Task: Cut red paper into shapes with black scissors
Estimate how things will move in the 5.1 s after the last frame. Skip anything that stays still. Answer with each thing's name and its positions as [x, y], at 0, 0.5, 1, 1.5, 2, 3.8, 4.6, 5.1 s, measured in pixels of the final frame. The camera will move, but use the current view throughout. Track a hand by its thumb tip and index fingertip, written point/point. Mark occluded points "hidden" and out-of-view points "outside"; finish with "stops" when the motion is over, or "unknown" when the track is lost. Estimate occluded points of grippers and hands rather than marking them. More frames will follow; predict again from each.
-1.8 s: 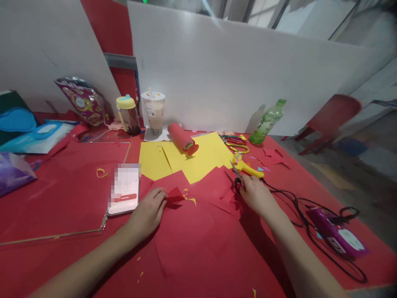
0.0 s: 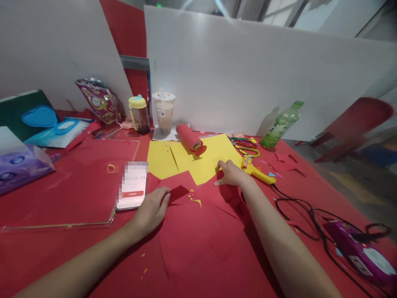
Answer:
small red paper piece: [178, 192] [173, 193] [172, 190] [177, 197] [176, 203] [186, 207] [197, 201] [194, 200]
red paper sheet with cutouts: [220, 190] [222, 187] [242, 127] [184, 134] [192, 164] [171, 186] [181, 174] [178, 177]
left hand: [168, 193]/[171, 199] [167, 191]/[170, 195] [167, 191]/[169, 178] [172, 197]/[180, 194] [174, 198]/[180, 198] [181, 193]/[187, 199] [193, 178]/[200, 185] [193, 185]/[193, 184]
right hand: [216, 184]/[217, 170] [227, 161]/[220, 160] [262, 135]/[265, 138] [208, 161]/[207, 158] [210, 181]/[205, 176] [193, 203]/[194, 209] [204, 190]/[205, 198] [203, 190]/[203, 195]

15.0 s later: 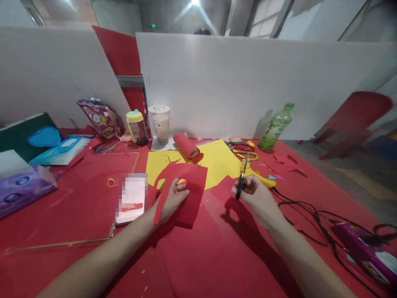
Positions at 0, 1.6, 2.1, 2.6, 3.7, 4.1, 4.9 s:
black scissors: [241, 182] hidden hidden [213, 204] [219, 200] [212, 208] [211, 208]
small red paper piece: [189, 204] [196, 218] [195, 217] [195, 217] [182, 201] [185, 207] [187, 210]
red paper sheet with cutouts: [184, 172] [191, 183] [190, 183] [190, 183] [182, 168] [185, 167] [186, 168]
left hand: [188, 190]/[180, 177] [198, 204]/[196, 197] [198, 203]/[196, 195] [200, 205]/[197, 195] [188, 184]/[179, 173] [188, 187]/[179, 174] [190, 189]/[181, 176]

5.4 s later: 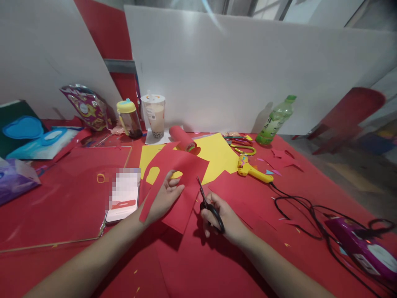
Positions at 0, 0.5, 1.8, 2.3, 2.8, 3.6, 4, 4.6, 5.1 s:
black scissors: [207, 205] [205, 209] [204, 216] [205, 215] [204, 219] [203, 214] [211, 199] [210, 202] [213, 200]
small red paper piece: [182, 208] [174, 207] [166, 214] [165, 214] [165, 218] [164, 218] [168, 211] [182, 230] [186, 222]
red paper sheet with cutouts: [181, 163] [179, 161] [184, 172] [182, 169] [182, 175] [188, 175] [188, 170] stops
left hand: [186, 186]/[176, 171] [180, 186]/[175, 165] [178, 197]/[181, 175] [178, 197]/[181, 176] [178, 206]/[185, 186] [177, 206]/[188, 187] [178, 194]/[182, 166] [190, 211]/[196, 178] [194, 211]/[190, 209]
right hand: [199, 209]/[208, 209] [196, 214]/[209, 212] [201, 219]/[207, 219] [199, 220]/[208, 219] [200, 225]/[206, 222] [194, 221]/[209, 218] [204, 201]/[215, 206] [197, 211]/[214, 206] [201, 206]/[218, 203]

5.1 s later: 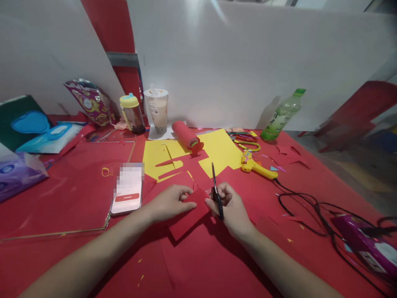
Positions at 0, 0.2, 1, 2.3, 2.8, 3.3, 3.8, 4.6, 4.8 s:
black scissors: [216, 195] [216, 195] [208, 201] [207, 207] [209, 207] [212, 207] [213, 209] stops
small red paper piece: [189, 215] [188, 215] [175, 191] [179, 203] [182, 203] [185, 203] [184, 204] [179, 205] [177, 205]
left hand: [197, 205]/[193, 203] [197, 206]/[183, 207] [177, 180]/[177, 169] [182, 189]/[195, 187] [183, 188]/[196, 187] [185, 189]/[197, 184] [184, 190]/[198, 187] [180, 190]/[196, 187] [179, 190]/[195, 188]
right hand: [204, 200]/[221, 198] [204, 199]/[220, 197] [208, 203]/[211, 206] [216, 213]/[210, 216] [218, 212]/[211, 215] [222, 213]/[213, 214] [224, 219]/[215, 216] [220, 221]/[214, 218] [217, 221]/[213, 217]

